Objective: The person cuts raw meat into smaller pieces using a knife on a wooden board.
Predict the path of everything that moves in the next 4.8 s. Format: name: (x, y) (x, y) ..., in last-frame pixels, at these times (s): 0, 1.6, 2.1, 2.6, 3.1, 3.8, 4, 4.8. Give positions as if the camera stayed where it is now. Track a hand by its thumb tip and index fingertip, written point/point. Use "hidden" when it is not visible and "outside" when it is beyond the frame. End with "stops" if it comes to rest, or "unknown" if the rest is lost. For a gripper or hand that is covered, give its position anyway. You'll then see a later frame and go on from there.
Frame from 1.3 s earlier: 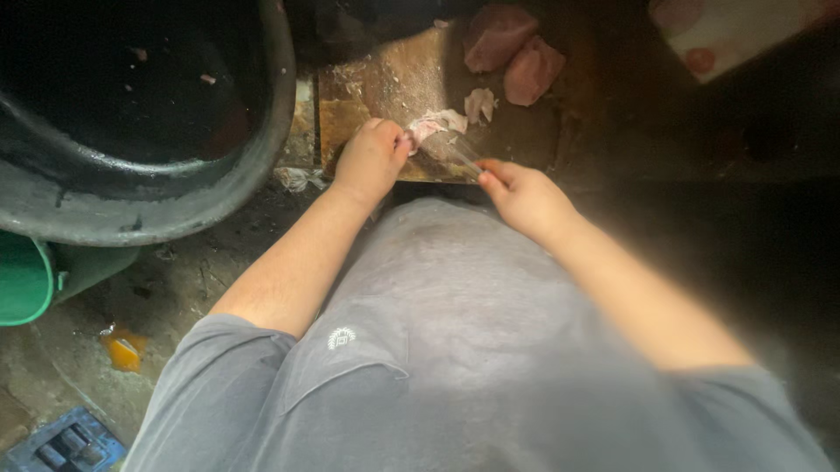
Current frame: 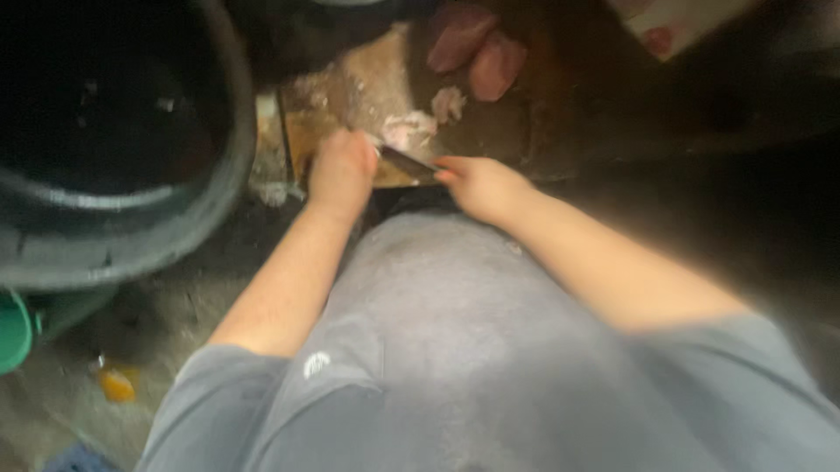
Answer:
blue-handled knife: (415, 164) (551, 188) (557, 190) (552, 190) (493, 163) (415, 134) (407, 126) (377, 103)
pink raw meat chunk: (496, 66) (496, 66) (479, 75) (413, 140) (379, 115) (374, 103) (371, 99) (372, 113)
right hand: (437, 174)/(435, 161) (563, 241)/(560, 222) (569, 244)/(565, 225) (566, 241)/(564, 222) (510, 201)/(517, 181) (434, 159)/(454, 157) (430, 155)/(453, 157) (409, 133)/(428, 133)

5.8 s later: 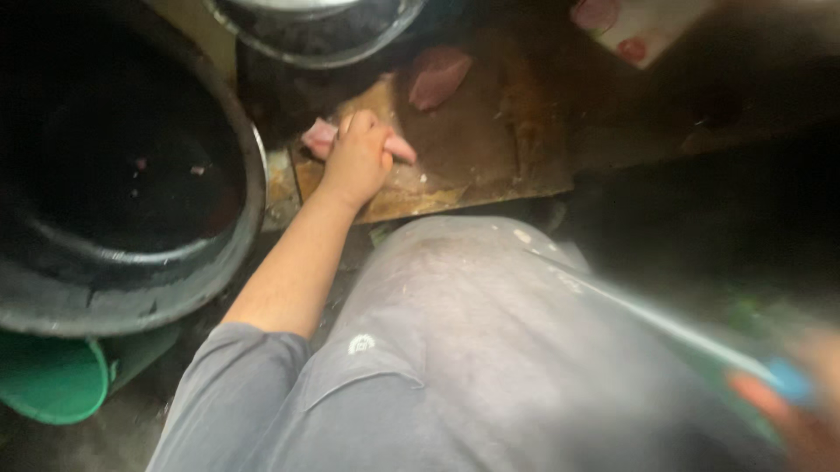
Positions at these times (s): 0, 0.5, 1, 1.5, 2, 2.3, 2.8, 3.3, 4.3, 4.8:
blue-handled knife: (696, 338) (482, 173) (440, 167) (403, 147) (404, 156) (421, 166) (448, 164) (452, 153) (464, 189) (446, 164)
left hand: (385, 154)/(393, 135) (386, 151)/(396, 132) (391, 152)/(385, 152) (394, 155)/(385, 154) (394, 158)/(387, 156) (385, 153)/(380, 138) (395, 154)/(385, 140) (401, 145)/(393, 129) (389, 148)/(398, 123) (404, 153)/(400, 150)
right hand: (707, 342)/(757, 340) (509, 204)/(520, 186) (470, 198)/(458, 165) (428, 171)/(416, 140) (426, 176)/(411, 148) (460, 197)/(442, 166) (472, 197)/(464, 163) (476, 187)/(466, 150) (494, 217)/(482, 183) (477, 193)/(464, 160)

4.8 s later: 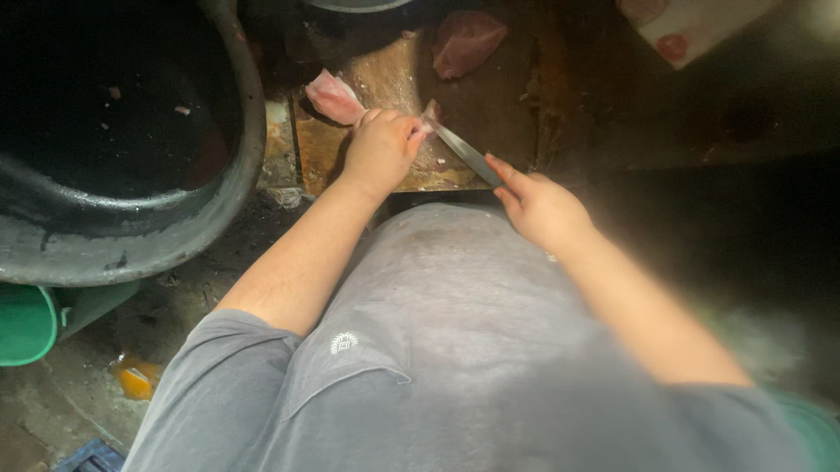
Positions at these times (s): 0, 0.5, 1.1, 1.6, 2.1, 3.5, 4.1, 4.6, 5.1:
blue-handled knife: (469, 156) (451, 146) (472, 150) (467, 144) (517, 188) (522, 192) (513, 192) stops
pink raw meat chunk: (335, 98) (335, 98) (335, 98) (335, 98) (335, 98) (335, 98) (353, 127) (401, 118) (413, 134)
fatty meat slice: (425, 123) (421, 120) (430, 121) (422, 108) (392, 128) hidden hidden hidden hidden
left hand: (423, 135)/(418, 131) (420, 130)/(412, 126) (434, 136)/(424, 120) (419, 114)/(416, 102) (398, 145)/(381, 112) (299, 4)/outside (364, 145)/(356, 124) (409, 128)/(400, 108) (409, 147)/(411, 125)
right hand: (497, 193)/(488, 154) (472, 175)/(460, 136) (497, 186)/(488, 147) (491, 176)/(480, 141) (543, 227)/(539, 193) (544, 231)/(549, 192) (533, 226)/(539, 189) stops

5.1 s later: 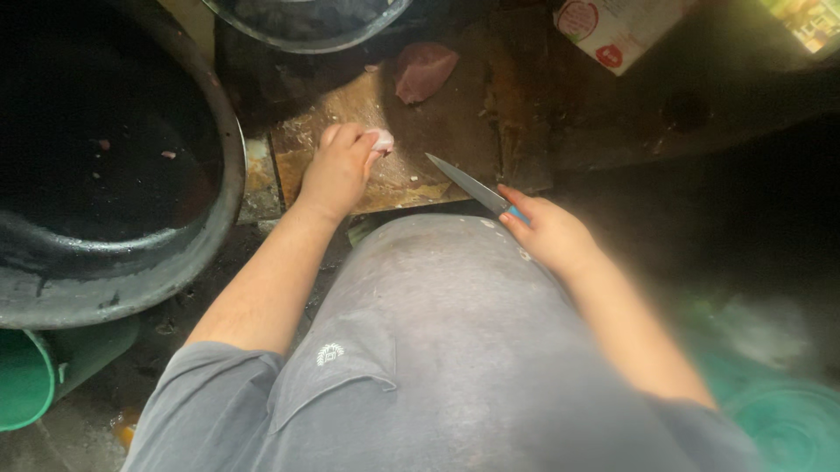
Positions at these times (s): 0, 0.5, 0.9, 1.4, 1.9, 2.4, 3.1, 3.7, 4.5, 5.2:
blue-handled knife: (478, 190) (475, 188) (475, 177) (470, 164) (415, 141) (405, 147) (474, 149) (403, 160) (484, 178) (498, 171)
pink raw meat chunk: (378, 142) (371, 146) (388, 135) (405, 144) (396, 145) (399, 150) (396, 134) stops
small fat trimming: hidden hidden hidden hidden hidden hidden (384, 119) (371, 147) hidden hidden
left hand: (377, 155)/(377, 136) (373, 131)/(372, 129) (363, 133)/(372, 116) (398, 140)/(396, 135) (398, 139)/(394, 139) (401, 141)/(395, 145) (377, 110)/(380, 113) (378, 150)/(376, 149) (376, 66)/(368, 35) (374, 120)/(374, 104)
right hand: (503, 217)/(503, 184) (499, 215)/(499, 182) (500, 208)/(500, 173) (492, 204)/(489, 163) (437, 166)/(429, 136) (424, 163)/(413, 141) (499, 184)/(495, 151) (430, 182)/(412, 153) (515, 205)/(513, 172) (523, 204)/(525, 173)

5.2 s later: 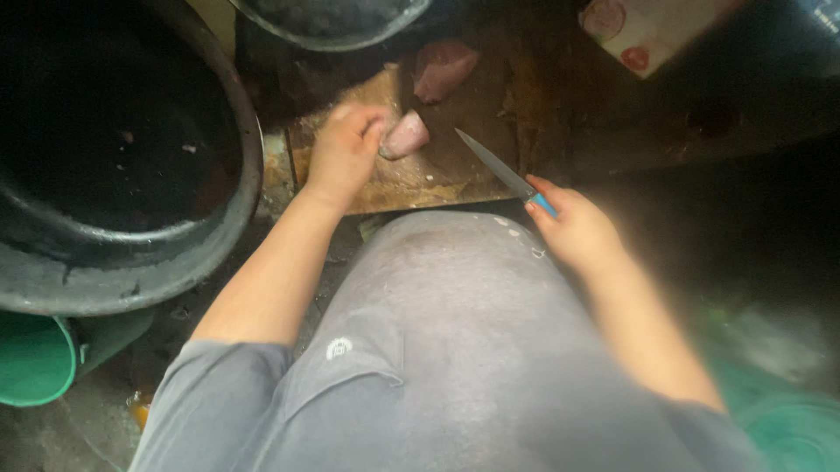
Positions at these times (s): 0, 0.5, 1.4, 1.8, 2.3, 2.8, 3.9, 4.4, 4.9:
blue-handled knife: (505, 173) (511, 165) (489, 157) (484, 159) (444, 146) (423, 141) (419, 151) (479, 172) (448, 157)
right hand: (529, 206)/(533, 176) (532, 200)/(536, 166) (520, 200)/(522, 170) (509, 196)/(511, 170) (467, 173)/(482, 164) (451, 169)/(469, 169) (442, 175)/(458, 171) (500, 204)/(519, 202) (469, 183)/(488, 185)

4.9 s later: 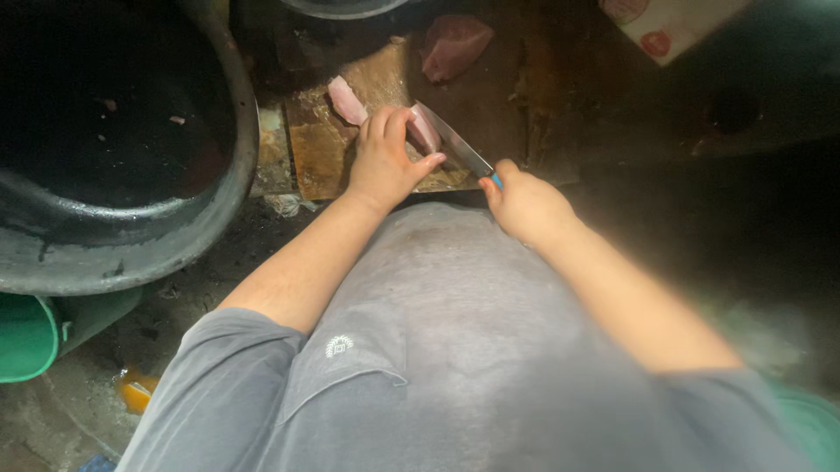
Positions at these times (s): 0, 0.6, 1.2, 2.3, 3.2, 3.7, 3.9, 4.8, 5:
blue-handled knife: (462, 151) (454, 147) (424, 115) (499, 184) (464, 158) (427, 140) (435, 151) (437, 143) (446, 156)
pink raw meat chunk: (423, 128) (422, 131) (423, 135) (431, 134) (412, 131) (409, 133) (405, 131) (415, 139) (411, 135)
left hand: (438, 159)/(411, 114) (433, 152)/(413, 114) (433, 154)/(413, 113) (412, 132)/(429, 114) (406, 140)/(402, 131) (408, 143)/(403, 137) (398, 131)/(395, 126) (416, 147)/(412, 137) (411, 138)/(405, 129)
right hand: (483, 182)/(502, 183) (475, 180)/(495, 181) (450, 157)/(468, 158) (519, 219)/(539, 215) (487, 194)/(479, 155) (452, 170)/(441, 134) (462, 180)/(449, 145) (456, 170)/(446, 132) (470, 187)/(459, 150)

